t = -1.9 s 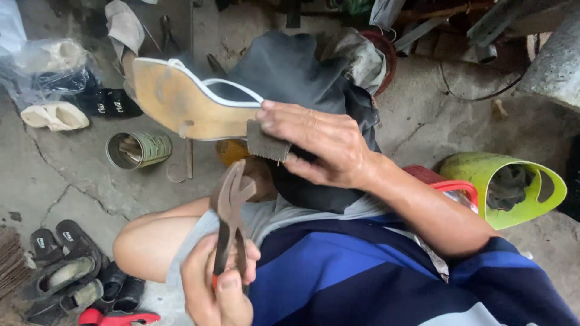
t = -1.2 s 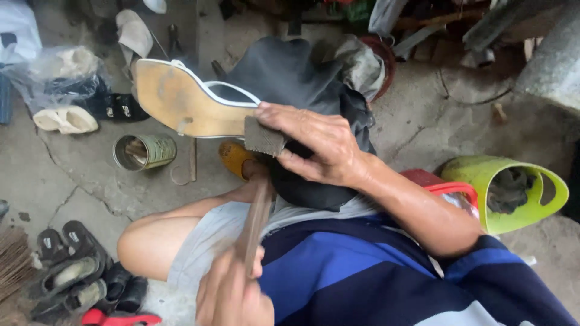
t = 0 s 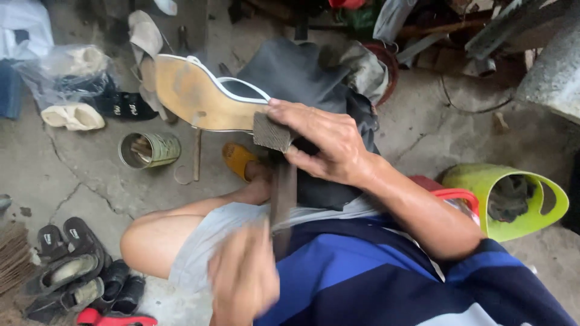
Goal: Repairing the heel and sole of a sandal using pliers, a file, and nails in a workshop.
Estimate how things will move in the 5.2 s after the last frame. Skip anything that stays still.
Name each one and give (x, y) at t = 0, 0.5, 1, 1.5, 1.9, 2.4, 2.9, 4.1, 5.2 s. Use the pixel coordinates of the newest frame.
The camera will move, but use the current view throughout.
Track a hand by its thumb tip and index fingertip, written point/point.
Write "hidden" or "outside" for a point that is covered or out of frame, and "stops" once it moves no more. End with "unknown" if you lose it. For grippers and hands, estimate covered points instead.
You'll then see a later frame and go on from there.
white-strapped heeled sandal: (220, 105) (225, 102) (255, 92) (391, 136) (384, 137) (241, 84) (257, 211) (281, 160) (255, 54)
red-handled pliers: (283, 208) (143, 192) (201, 101) (199, 82) (198, 70) (196, 55) stops
dark-handled nippers: (183, 41) (183, 41) (183, 41) (183, 41) (185, 40) (36, 58) (124, 229) (249, 135) (251, 37)
left hand: (279, 237)/(259, 250) (167, 223)/(163, 206) (207, 103)/(199, 103) (200, 73)/(187, 59) (200, 53)/(197, 56) (64, 69)/(86, 96) (153, 232)/(138, 228) (268, 151)/(246, 147) (270, 37)/(272, 48)
right hand: (283, 145)/(274, 112) (298, 134)/(300, 92) (306, 139)/(306, 104) (441, 141)/(432, 129) (439, 135)/(431, 128) (286, 116)/(281, 72) (288, 160)/(263, 121) (282, 105)/(260, 93) outside/(262, 5)

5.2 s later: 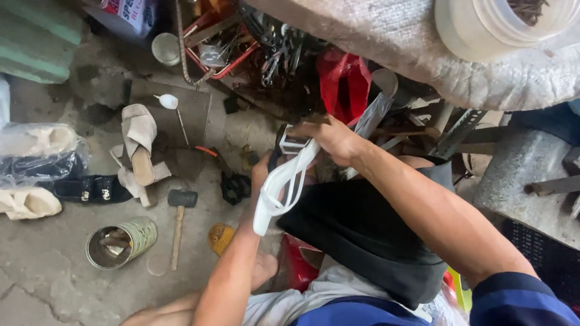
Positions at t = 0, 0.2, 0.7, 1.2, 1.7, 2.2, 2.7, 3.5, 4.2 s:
white-strapped heeled sandal: (285, 177) (287, 182) (283, 202) (258, 173) (245, 148) (229, 156) (189, 215) (295, 253) (302, 244)
red-handled pliers: (198, 149) (198, 149) (198, 149) (198, 149) (198, 149) (197, 161) (151, 239) (352, 324) outside
dark-handled nippers: (275, 156) (274, 159) (249, 173) (208, 160) (200, 127) stops
left hand: (290, 155)/(289, 161) (283, 161)/(280, 167) (262, 165)/(259, 165) (215, 164)/(205, 168) (190, 141)/(187, 146) (190, 148)/(176, 157) (153, 232)/(158, 220) outside outside
right hand: (288, 133)/(290, 135) (287, 138)/(289, 142) (295, 156)/(276, 146) (291, 177)/(282, 137) (270, 163)/(269, 128) (262, 180)/(252, 147) (262, 225)/(239, 189) (354, 289)/(345, 254) (364, 289)/(353, 256)

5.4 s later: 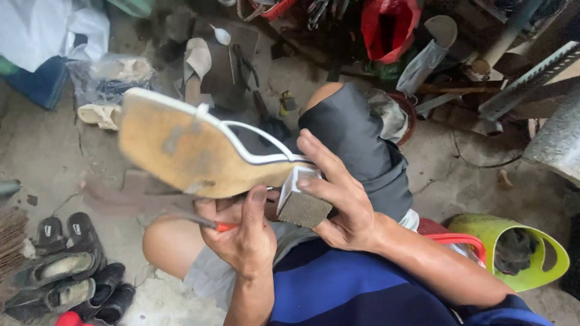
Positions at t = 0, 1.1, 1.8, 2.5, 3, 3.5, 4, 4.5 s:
white-strapped heeled sandal: (216, 161) (307, 127) (342, 140) (291, 73) (303, 134) (317, 113) (325, 104) (329, 101)
red-handled pliers: (163, 206) (189, 155) (233, 105) stops
left hand: (258, 188)/(226, 175) (219, 167)/(235, 171) (244, 114)/(228, 108) (264, 118)/(257, 105) (270, 153)/(239, 155) outside outside outside
right hand: (303, 219)/(304, 183) (363, 162)/(356, 125) (390, 140)/(387, 117) (342, 88)/(305, 96) (357, 148)/(355, 124) (363, 131)/(347, 121) (373, 119)/(354, 111) (382, 116)/(359, 107)

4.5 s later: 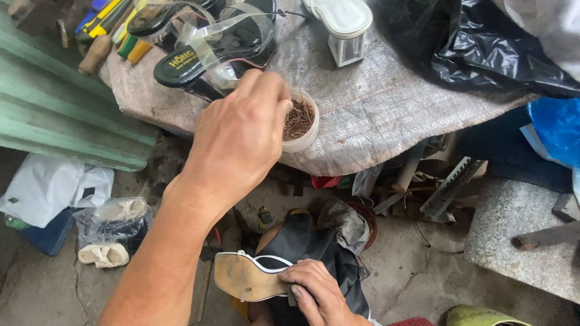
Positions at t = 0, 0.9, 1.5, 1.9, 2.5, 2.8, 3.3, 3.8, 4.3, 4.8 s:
white-strapped heeled sandal: (254, 279) (250, 282) (244, 296) (244, 286) (243, 285) (239, 286) (237, 279) (257, 275) (262, 272) (252, 283)
red-handled pliers: (215, 231) (215, 231) (215, 231) (215, 231) (215, 231) (215, 231) (215, 231) (215, 231) (207, 226) outside
small nail: hidden (276, 319) outside (269, 323) (269, 318) (270, 309) hidden hidden hidden hidden
left hand: (286, 100)/(279, 108) (265, 325)/(269, 319) outside (264, 324)/(263, 324) (267, 322)/(262, 320) (263, 320)/(263, 311) (270, 311)/(270, 308) (215, 252)/(209, 250) (214, 240)/(212, 240) outside
right hand: (297, 287)/(282, 275) (297, 316)/(297, 302) outside/(293, 316) outside/(295, 305) outside/(289, 305) (277, 316)/(282, 304) (279, 311)/(277, 298) (288, 304)/(286, 306) (292, 300)/(293, 299) (288, 303)/(288, 304)

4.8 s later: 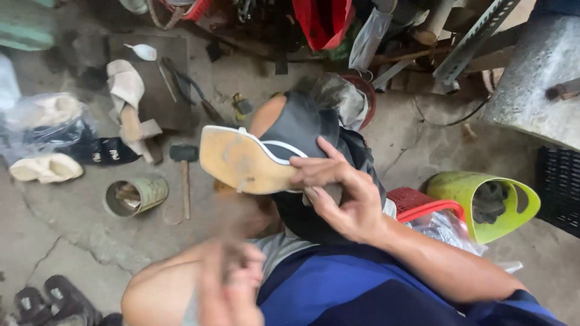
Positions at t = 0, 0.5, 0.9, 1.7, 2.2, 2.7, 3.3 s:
red-handled pliers: (234, 237) (311, 241) (307, 211) (257, 248) (308, 208) (305, 209) (297, 213)
left hand: (233, 268)/(230, 257) (294, 287)/(298, 262) (294, 270)/(297, 242) (268, 283)/(243, 260) (288, 255)/(295, 236) (288, 267)/(288, 250) (283, 257)/(281, 240)
right hand: (310, 186)/(311, 186) (316, 191)/(314, 193) (318, 189)/(316, 193) (315, 202)/(309, 180) (309, 205)/(300, 182) (309, 211)/(301, 176) (305, 213)/(297, 175)

